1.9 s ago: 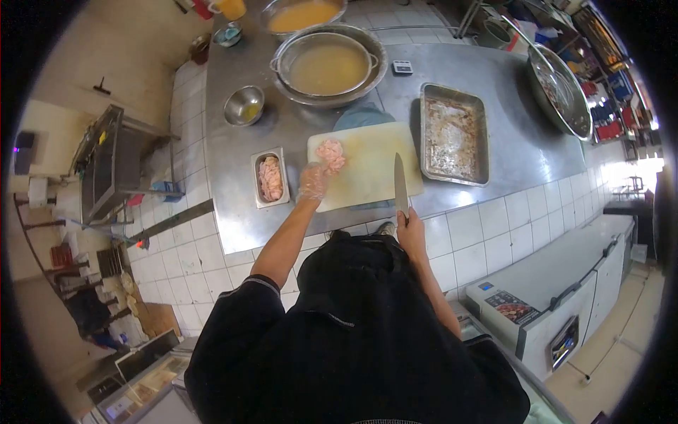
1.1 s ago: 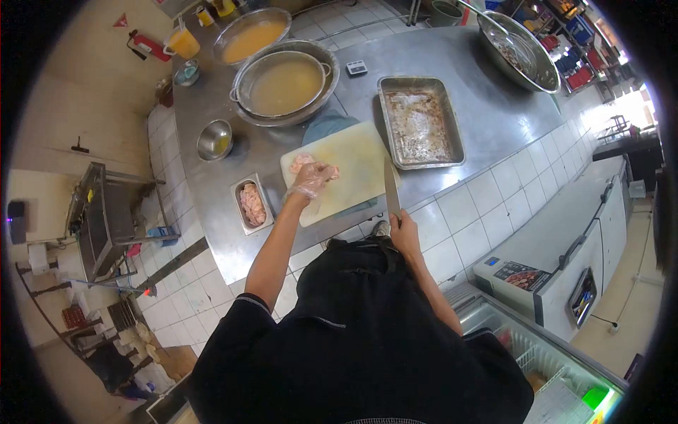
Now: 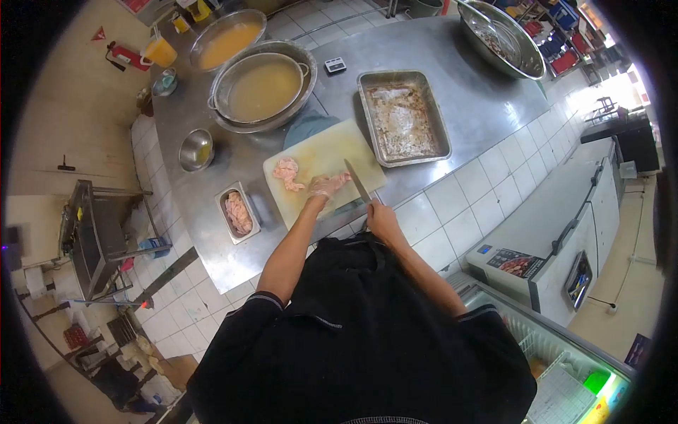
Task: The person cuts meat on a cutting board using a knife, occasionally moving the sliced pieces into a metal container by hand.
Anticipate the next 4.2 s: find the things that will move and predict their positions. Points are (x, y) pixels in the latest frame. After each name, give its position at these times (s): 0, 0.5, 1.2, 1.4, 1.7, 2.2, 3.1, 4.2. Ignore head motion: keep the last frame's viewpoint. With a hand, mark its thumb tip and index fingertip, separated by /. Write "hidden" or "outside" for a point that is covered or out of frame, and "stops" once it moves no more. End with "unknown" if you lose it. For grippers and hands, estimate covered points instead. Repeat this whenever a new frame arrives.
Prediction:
large kitchen knife: (359, 185) (360, 186) (353, 180) (349, 178) (341, 163) (347, 181) (332, 155) (355, 180)
left hand: (343, 177)/(336, 180) (312, 169)/(314, 171) (330, 180)/(330, 174) (336, 181)/(338, 179) stops
right hand: (368, 206)/(372, 207) (369, 206)/(373, 206) (362, 202)/(365, 204) (361, 198)/(365, 200) (349, 185)/(352, 183) (356, 209)/(357, 206) (345, 176)/(346, 168) (367, 202)/(371, 202)

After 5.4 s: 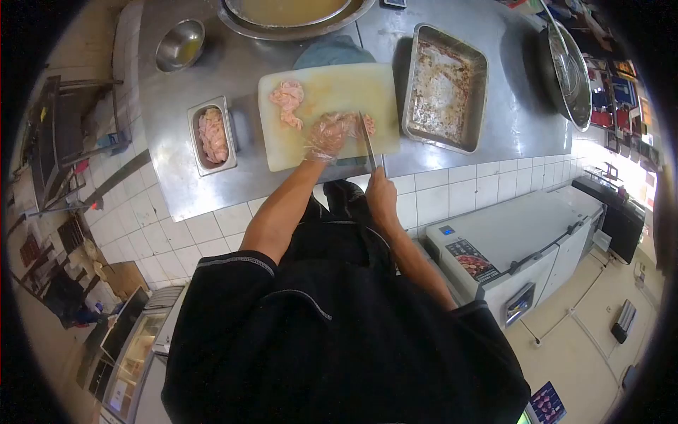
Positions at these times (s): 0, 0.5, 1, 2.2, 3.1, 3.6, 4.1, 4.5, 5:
large kitchen knife: (369, 144) (374, 126) (364, 129) (348, 124) (347, 99) (355, 157) (336, 101) (329, 103) (341, 142)
strip of raw chicken: (344, 124) (340, 125) (335, 125) (334, 128) (329, 124) (333, 123) (319, 127) (320, 130) (324, 129)
small raw chicken slice: (370, 125) (381, 115) stops
small raw chicken slice: hidden hidden hidden (333, 130) (333, 130) (353, 122) (370, 112) stops
left hand: (347, 125)/(353, 118) (334, 127)/(333, 119) (343, 129)/(328, 123) (334, 129)/(339, 124) (331, 128)/(341, 123) (328, 131)/(337, 127) (317, 135)/(331, 125) (320, 134)/(324, 129) (319, 132)/(329, 133)
right hand: (375, 178)/(377, 176) (372, 151)/(381, 149) (357, 155)/(363, 159) (343, 160)/(347, 158) (349, 133)/(355, 130) (354, 193)/(357, 193) (335, 133)/(341, 133) (330, 141)/(335, 137) (343, 178)/(347, 175)

